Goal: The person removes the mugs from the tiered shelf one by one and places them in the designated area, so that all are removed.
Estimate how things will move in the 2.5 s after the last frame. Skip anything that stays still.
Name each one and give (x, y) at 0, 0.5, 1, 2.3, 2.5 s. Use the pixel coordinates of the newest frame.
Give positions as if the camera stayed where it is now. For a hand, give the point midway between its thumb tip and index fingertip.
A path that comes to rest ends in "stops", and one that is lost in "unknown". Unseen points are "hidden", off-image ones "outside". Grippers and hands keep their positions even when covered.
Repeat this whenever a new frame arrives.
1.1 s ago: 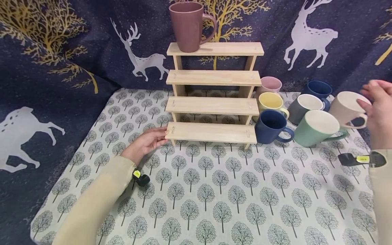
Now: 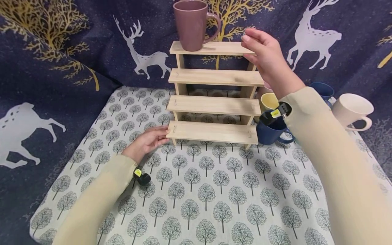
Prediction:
right hand: (244, 33) (229, 24) (219, 17) (213, 20) (213, 19)

